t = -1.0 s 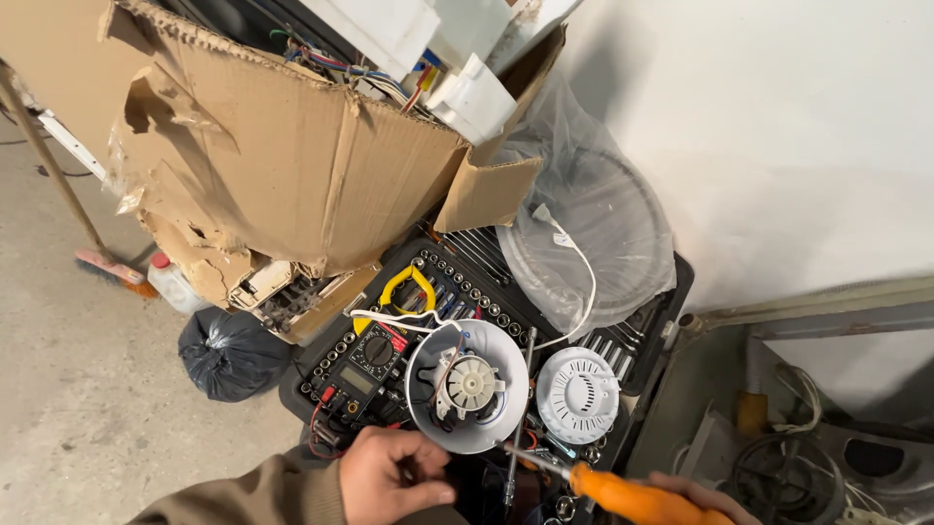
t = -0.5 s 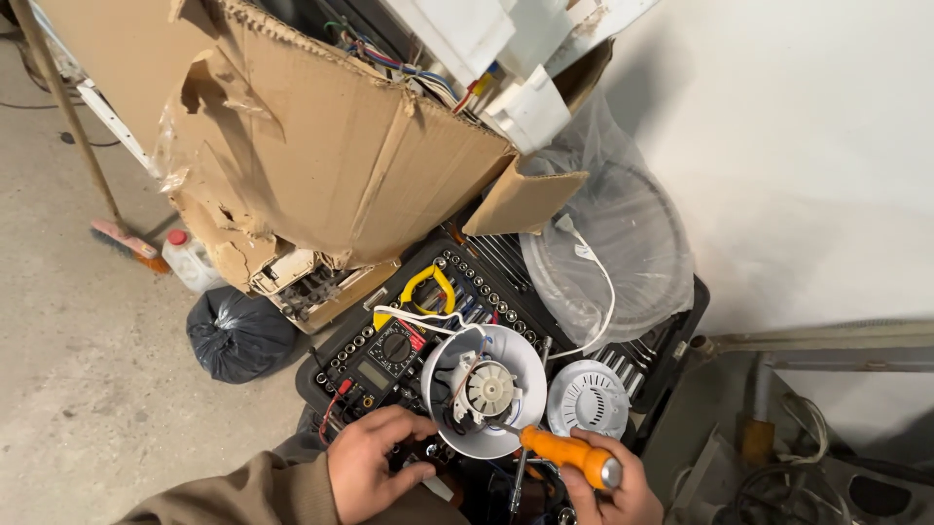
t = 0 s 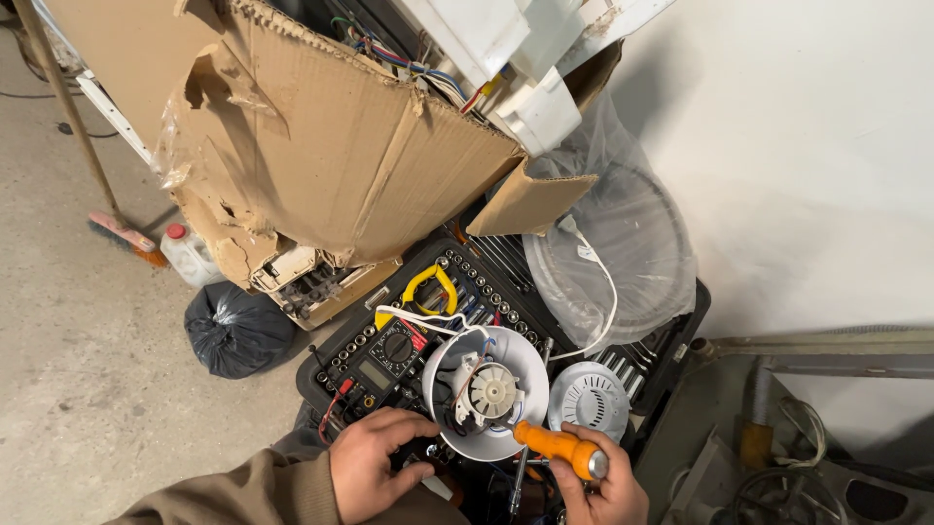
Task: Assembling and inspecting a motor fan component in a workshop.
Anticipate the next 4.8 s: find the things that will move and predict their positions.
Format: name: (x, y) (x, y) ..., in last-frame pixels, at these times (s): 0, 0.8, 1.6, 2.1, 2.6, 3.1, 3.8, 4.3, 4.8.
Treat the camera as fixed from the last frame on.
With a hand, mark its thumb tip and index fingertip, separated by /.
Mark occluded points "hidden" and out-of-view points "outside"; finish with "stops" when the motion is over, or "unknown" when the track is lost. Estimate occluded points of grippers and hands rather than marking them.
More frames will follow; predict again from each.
left hand: (426, 473)/(435, 431) (426, 473)/(436, 435) (436, 471)/(480, 411) (438, 456)/(479, 410) (442, 449)/(480, 410) (442, 448)/(482, 410) (446, 445)/(462, 419) stops
right hand: (557, 458)/(579, 430) (553, 457)/(574, 428) (544, 459)/(566, 428) (548, 462)/(569, 432) (552, 468)/(576, 439) (548, 467)/(571, 438) (551, 463)/(571, 432) (544, 471)/(563, 441) (548, 474)/(568, 444)

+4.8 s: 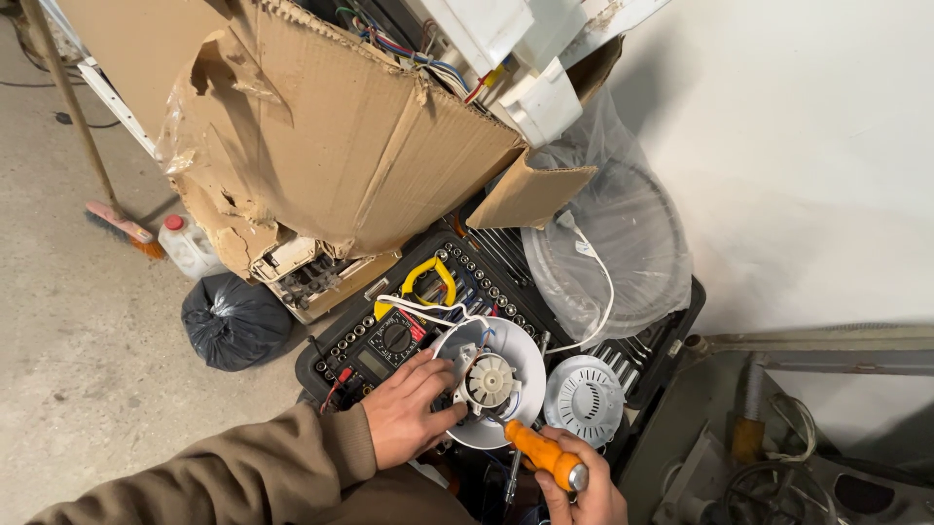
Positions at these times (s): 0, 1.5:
orange-handled screwdriver: (536, 446) (547, 473)
left hand: (440, 435)/(463, 409) (412, 447)/(427, 426)
right hand: (543, 469)/(564, 439) (544, 503)/(563, 470)

